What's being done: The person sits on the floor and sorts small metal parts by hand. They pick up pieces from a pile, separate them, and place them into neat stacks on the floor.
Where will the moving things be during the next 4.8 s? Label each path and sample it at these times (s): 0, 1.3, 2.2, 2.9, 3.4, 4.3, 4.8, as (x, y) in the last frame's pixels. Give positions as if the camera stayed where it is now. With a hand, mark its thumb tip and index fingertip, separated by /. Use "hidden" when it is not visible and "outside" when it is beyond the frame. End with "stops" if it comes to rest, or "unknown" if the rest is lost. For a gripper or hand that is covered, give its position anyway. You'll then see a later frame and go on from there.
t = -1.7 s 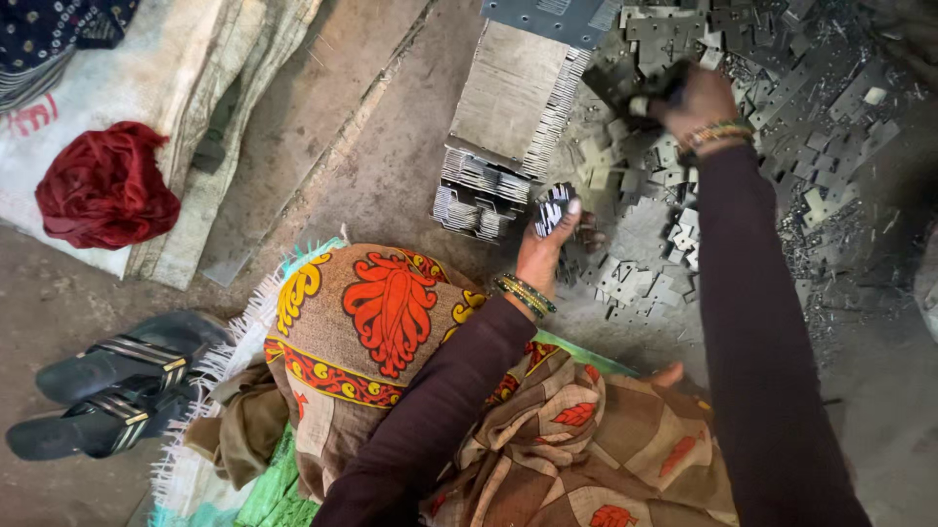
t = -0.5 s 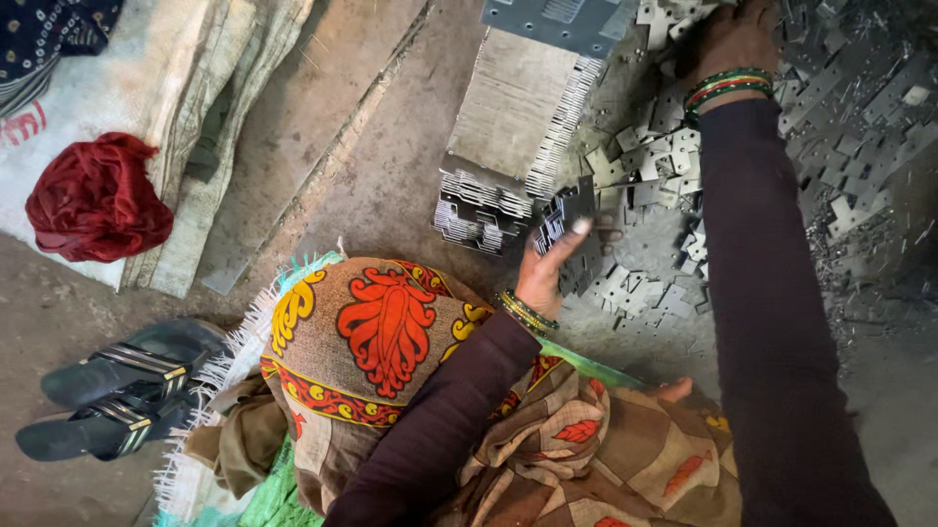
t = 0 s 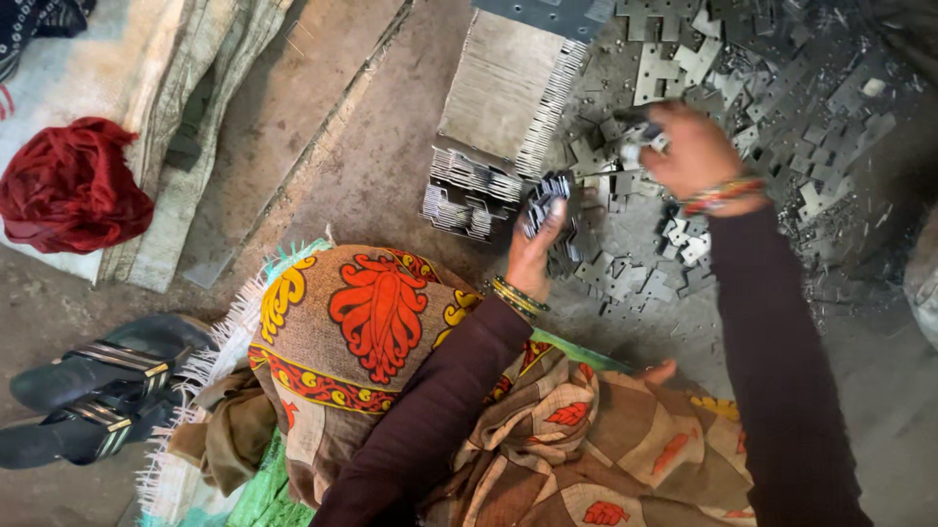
thick bundle of notched metal plates: (551, 217) (560, 230) (572, 246) (571, 251) (567, 255) (582, 243) (581, 249)
left hand: (562, 208)/(561, 190) (563, 217)/(575, 204) (568, 225)/(589, 218) (564, 222)/(594, 220) (577, 229)/(589, 222) (599, 235)/(594, 220) (604, 256)/(592, 225)
right hand: (642, 149)/(644, 117) (676, 253)/(683, 227) (632, 220)/(662, 206) (658, 262)/(668, 241) (635, 263)/(659, 236) (645, 291)/(662, 275) (630, 327)/(651, 315)

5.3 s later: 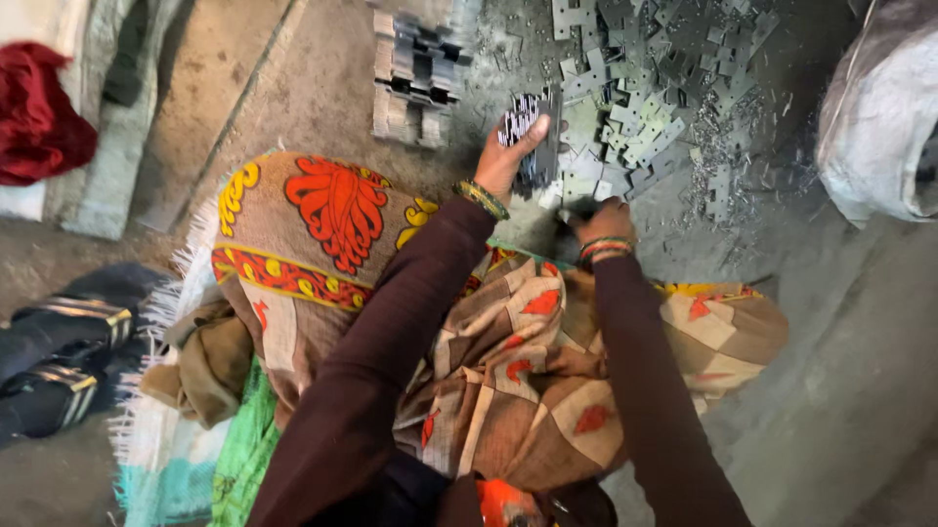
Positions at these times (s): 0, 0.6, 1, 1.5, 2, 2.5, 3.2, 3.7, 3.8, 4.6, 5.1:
thick bundle of notched metal plates: (533, 139) (528, 141) (532, 143) (526, 144) (500, 139) (510, 170) (514, 189) (517, 189) (514, 183) outside outside
single notched metal plate: hidden (577, 181) (611, 128) hidden hidden hidden hidden hidden hidden hidden hidden
left hand: (540, 129)/(538, 117) (528, 128)/(536, 122) (539, 126)/(538, 116) (509, 109)/(553, 110) (496, 120)/(506, 109) (518, 144)/(518, 143) (495, 216)/(498, 146) (498, 219)/(503, 153) (498, 213)/(498, 151) outside outside
right hand: (569, 218)/(608, 206) (565, 220)/(583, 170) (611, 165)/(616, 155) (589, 216)/(605, 221) (591, 184)/(600, 186) (546, 166)/(548, 125) (519, 221)/(542, 168) (507, 216)/(549, 167) (515, 214)/(554, 158) outside (448, 1)/outside

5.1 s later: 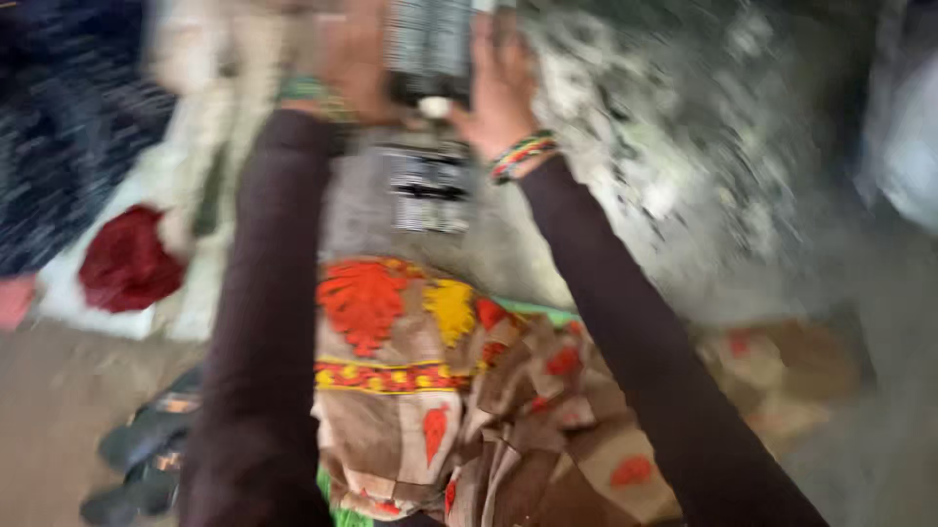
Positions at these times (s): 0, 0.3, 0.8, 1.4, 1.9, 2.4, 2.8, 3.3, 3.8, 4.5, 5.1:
thick bundle of notched metal plates: (429, 66) (415, 92) stops
thin bundle of notched metal plates: hidden hidden hidden (538, 235) (539, 216) (547, 220) (539, 230) (552, 234) (526, 259) (462, 223) (473, 223)
left hand: (426, 120)/outside (488, 197)/(477, 131) (565, 232)/(567, 214) (571, 241)/(574, 232) (545, 201)/(562, 197) (557, 208)/(569, 206) (552, 226)/(549, 223) (572, 242)/(568, 233) (521, 211)/(564, 236) (473, 203)/(488, 203) (466, 197)/(500, 204)
right hand: (460, 117)/(500, 31) (624, 203)/(646, 164) (644, 215)/(644, 175) (721, 133)/(751, 125) (697, 141)/(711, 138) (694, 157)/(706, 144) (670, 159)/(684, 134) (613, 231)/(615, 206) (612, 234)/(601, 211) (621, 231)/(632, 212) (538, 218)/(546, 197)

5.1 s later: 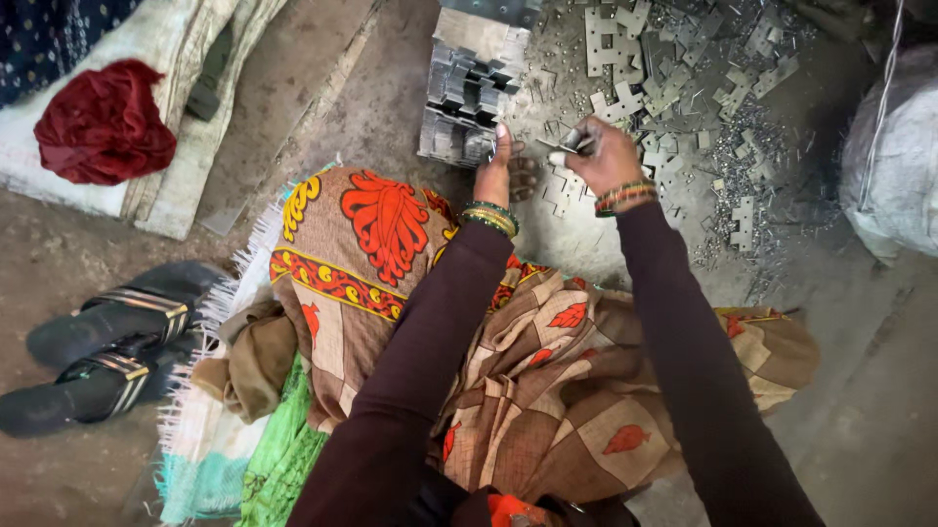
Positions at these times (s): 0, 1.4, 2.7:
thin bundle of notched metal plates: (500, 158) (543, 177) (564, 208)
left hand: (501, 127)/(527, 144) (544, 146)/(569, 166) (570, 169)/(587, 202)
right hand: (565, 163)/(576, 142) (608, 182)/(614, 179) (661, 173)/(660, 163)

